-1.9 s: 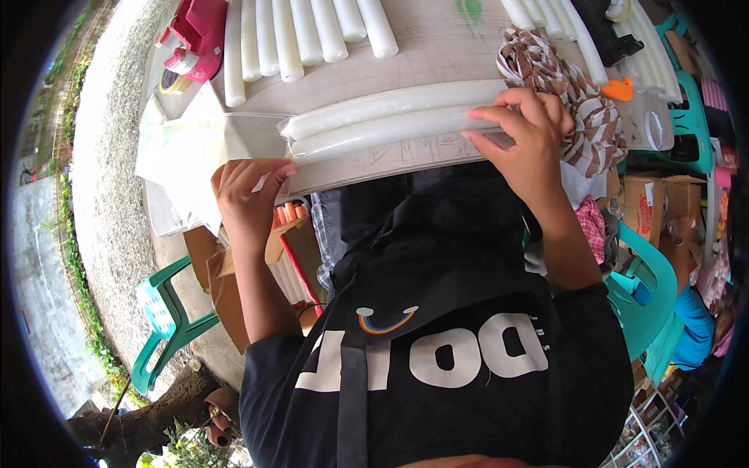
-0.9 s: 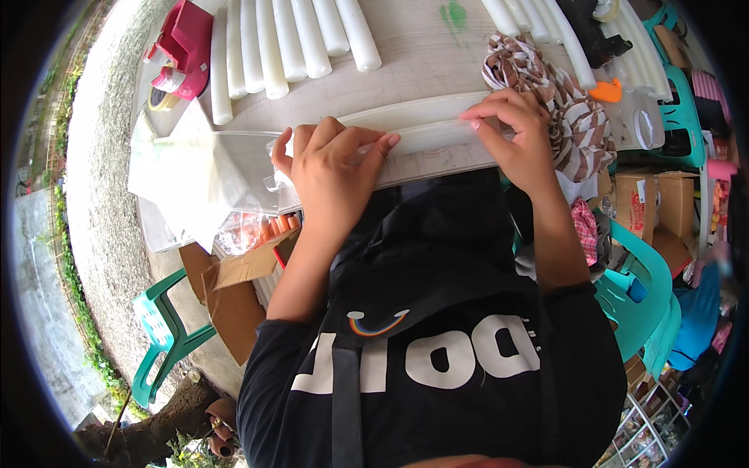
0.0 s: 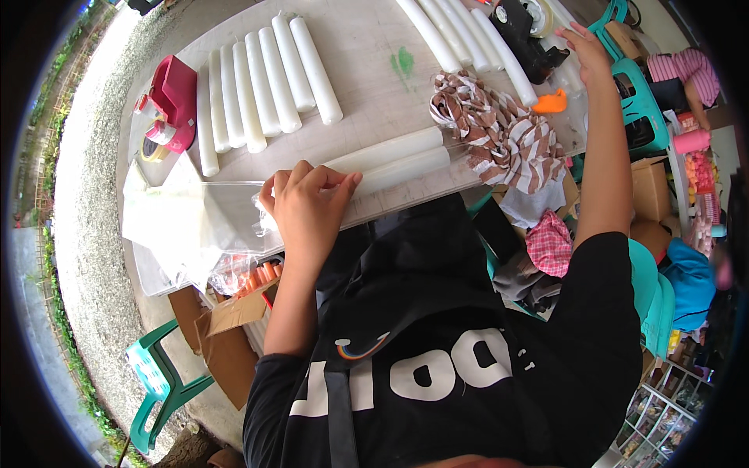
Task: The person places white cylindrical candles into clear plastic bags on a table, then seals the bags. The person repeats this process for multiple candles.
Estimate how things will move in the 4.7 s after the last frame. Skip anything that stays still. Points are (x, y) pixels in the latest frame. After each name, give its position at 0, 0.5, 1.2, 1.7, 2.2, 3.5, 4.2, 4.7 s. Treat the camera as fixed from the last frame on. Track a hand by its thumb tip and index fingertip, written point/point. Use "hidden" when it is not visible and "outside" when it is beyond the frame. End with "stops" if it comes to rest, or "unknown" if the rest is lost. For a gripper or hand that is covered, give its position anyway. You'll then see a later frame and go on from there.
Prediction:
bagged pair of white candles: (363, 168) (366, 170) (363, 169) (360, 170) (360, 168) (357, 168) (355, 177) (354, 180)
left hand: (354, 178)/(336, 185) (356, 179)/(337, 185) (361, 178)/(343, 181) (362, 177)/(343, 184) (360, 178)/(340, 185) (351, 187)/(333, 181) (269, 218)/(262, 221) (271, 216)/(263, 222)
right hand: (554, 30)/(564, 24) (563, 65)/(577, 57) (563, 72)/(568, 55) (419, 150)/(395, 118) (425, 142)/(413, 100) (437, 188)/(400, 165) (560, 34)/(554, 41) (568, 67)/(566, 67)

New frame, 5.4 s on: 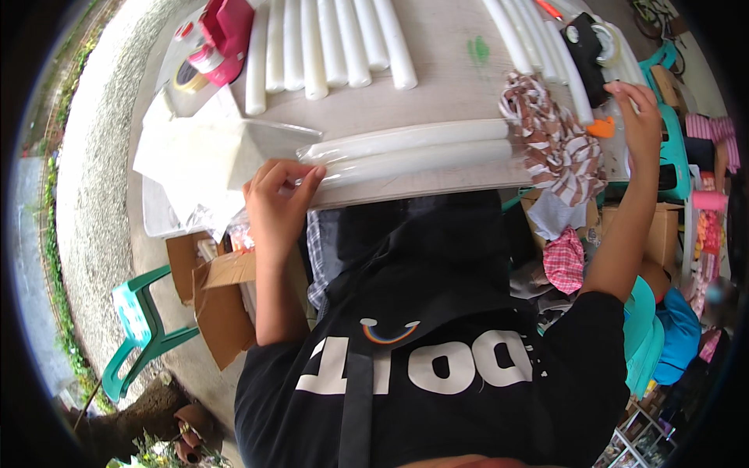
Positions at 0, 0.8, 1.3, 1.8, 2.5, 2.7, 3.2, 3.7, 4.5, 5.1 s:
bagged pair of white candles: (407, 150) (403, 152) (401, 151) (399, 152) (485, 205) (453, 260) (378, 248) (367, 252) (372, 235) (372, 241)
left hand: (321, 172)/(309, 177) (328, 172)/(317, 176) (321, 177)/(330, 169) (322, 180)/(331, 160) (433, 252)/(468, 181) (394, 308)/(417, 232) (375, 268)/(312, 238) (369, 271)/(355, 250) (360, 241)/(359, 234) (364, 245)/(366, 221)
right hand: (610, 86)/(606, 83) (351, 169)/(367, 166) (366, 162)/(384, 155) (459, 161)/(444, 142) (502, 238)/(531, 174) (471, 299)/(471, 209) (398, 269)/(418, 233) (377, 276)/(383, 248) (384, 241)/(390, 231) (388, 238)/(388, 225)

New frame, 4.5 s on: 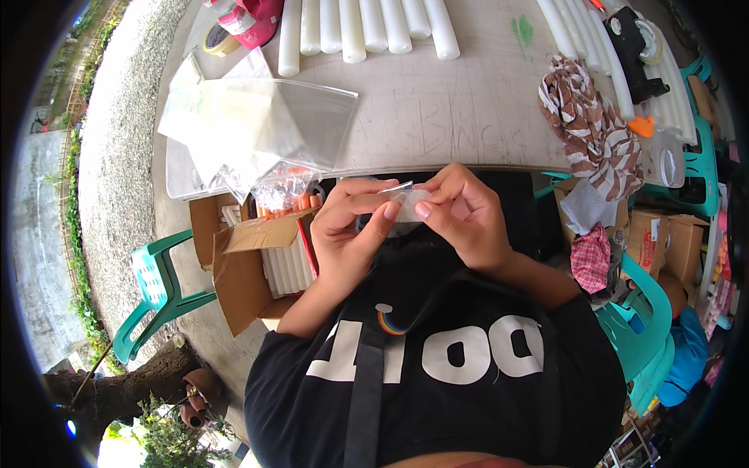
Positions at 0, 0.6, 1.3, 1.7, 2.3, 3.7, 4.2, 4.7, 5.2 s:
bagged pair of white candles: (406, 206) (406, 212) (408, 219) (412, 210) (393, 203) (371, 192) (386, 202) (386, 196) (434, 215)
left hand: (393, 212)/(393, 203) (397, 215)/(402, 190) (399, 218)/(403, 212) (413, 225)/(406, 217) (371, 199)/(351, 195) (366, 203)/(351, 198) (401, 213)/(396, 187) (394, 216)/(371, 158) (423, 228)/(431, 191)
right hand: (419, 213)/(426, 203) (423, 210)/(424, 197) (430, 220)/(421, 212) (431, 235)/(426, 220) (662, 73)/(665, 73) (642, 105)/(634, 93) (406, 195)/(395, 164) (390, 209)/(400, 177) (449, 244)/(442, 206)

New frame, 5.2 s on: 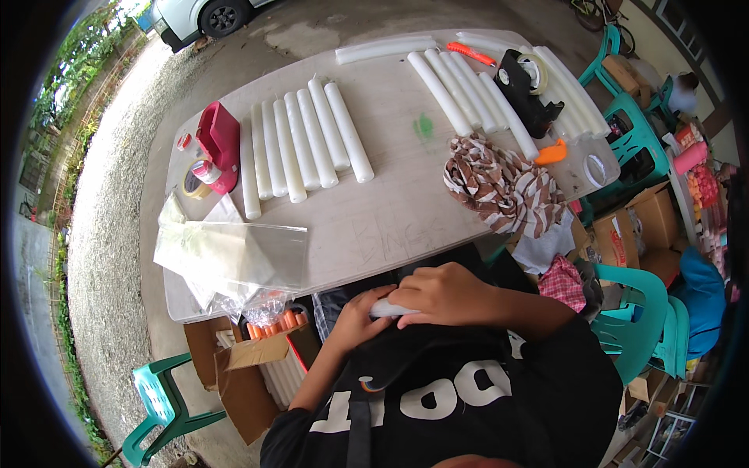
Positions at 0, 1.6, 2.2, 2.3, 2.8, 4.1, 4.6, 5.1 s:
clear plastic bag: (240, 253) (220, 262) (238, 271) (240, 269) (261, 259) (378, 337) (336, 360) (332, 322)
left hand: (390, 321)/(389, 289) (376, 322)/(358, 300) (346, 321)/(344, 303) (307, 306)/(301, 290) (290, 284)/(269, 265) (383, 381)/(370, 370) (352, 425)/(330, 418) (359, 348)/(343, 350)
right hand: (405, 327)/(389, 299) (296, 236)/(279, 239) (310, 283)/(299, 275) (306, 279)/(296, 273) (236, 207)/(235, 199) (407, 365)/(402, 359) (377, 382)/(371, 376) (363, 163)/(362, 139)

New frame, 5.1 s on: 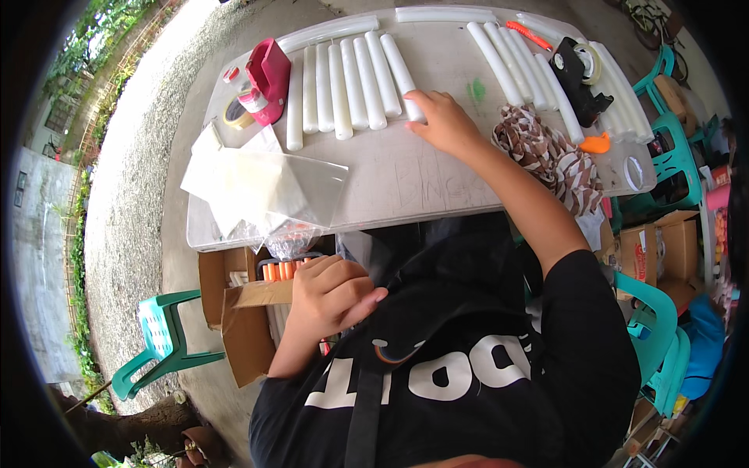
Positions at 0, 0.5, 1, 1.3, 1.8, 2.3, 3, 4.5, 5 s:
clear plastic bag: (360, 255) (367, 236) (382, 246) (389, 251) (398, 256) (403, 259) (382, 246) (408, 252) (395, 243)
white candle: (401, 77) (485, 85) (500, 205) (500, 211) (520, 194) (507, 215) (416, 223) (407, 252) (392, 242)
white candle: (383, 74) (383, 74) (383, 74) (383, 74) (383, 74) (383, 74) (383, 74) (402, 64) (514, 76)
left hand: (381, 292)/(365, 290) (386, 257)/(396, 248) (387, 283)/(405, 270) (392, 296)/(412, 283) (389, 279)/(400, 263) (389, 293)/(410, 281) (386, 279)/(391, 265) (395, 284)/(397, 272) (397, 282)/(397, 267)
right hand: (412, 114)/(414, 91) (585, 96)/(563, 91) (616, 133)/(579, 141) (618, 137)/(576, 144) (665, 154)/(623, 134) (622, 169)/(577, 152) (416, 237)/(425, 186) (421, 101)/(414, 85) (582, 69)/(570, 57)

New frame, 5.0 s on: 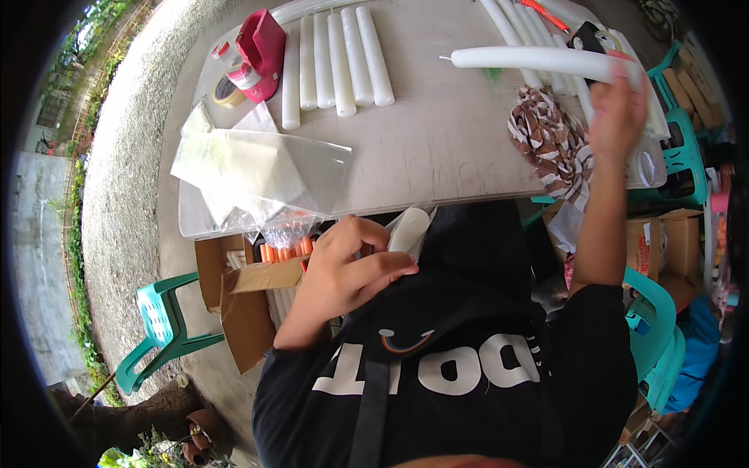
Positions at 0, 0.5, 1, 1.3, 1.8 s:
clear plastic bag: (407, 234) (403, 233) (414, 248) (417, 235) (405, 231)
white candle: (406, 236) (403, 232) (408, 228) (411, 225) (416, 221)
white candle: (544, 60) (564, 185) (442, 217) (413, 240) (403, 230)
left hand: (408, 275)/(409, 261) (408, 279)/(416, 268) (409, 279)/(419, 270) (401, 271)/(410, 257) (389, 257)/(392, 245)
right hand: (618, 63)/(604, 47) (712, 141)/(660, 73) (460, 243)/(430, 183) (429, 243)/(412, 207) (526, 254)/(534, 244)

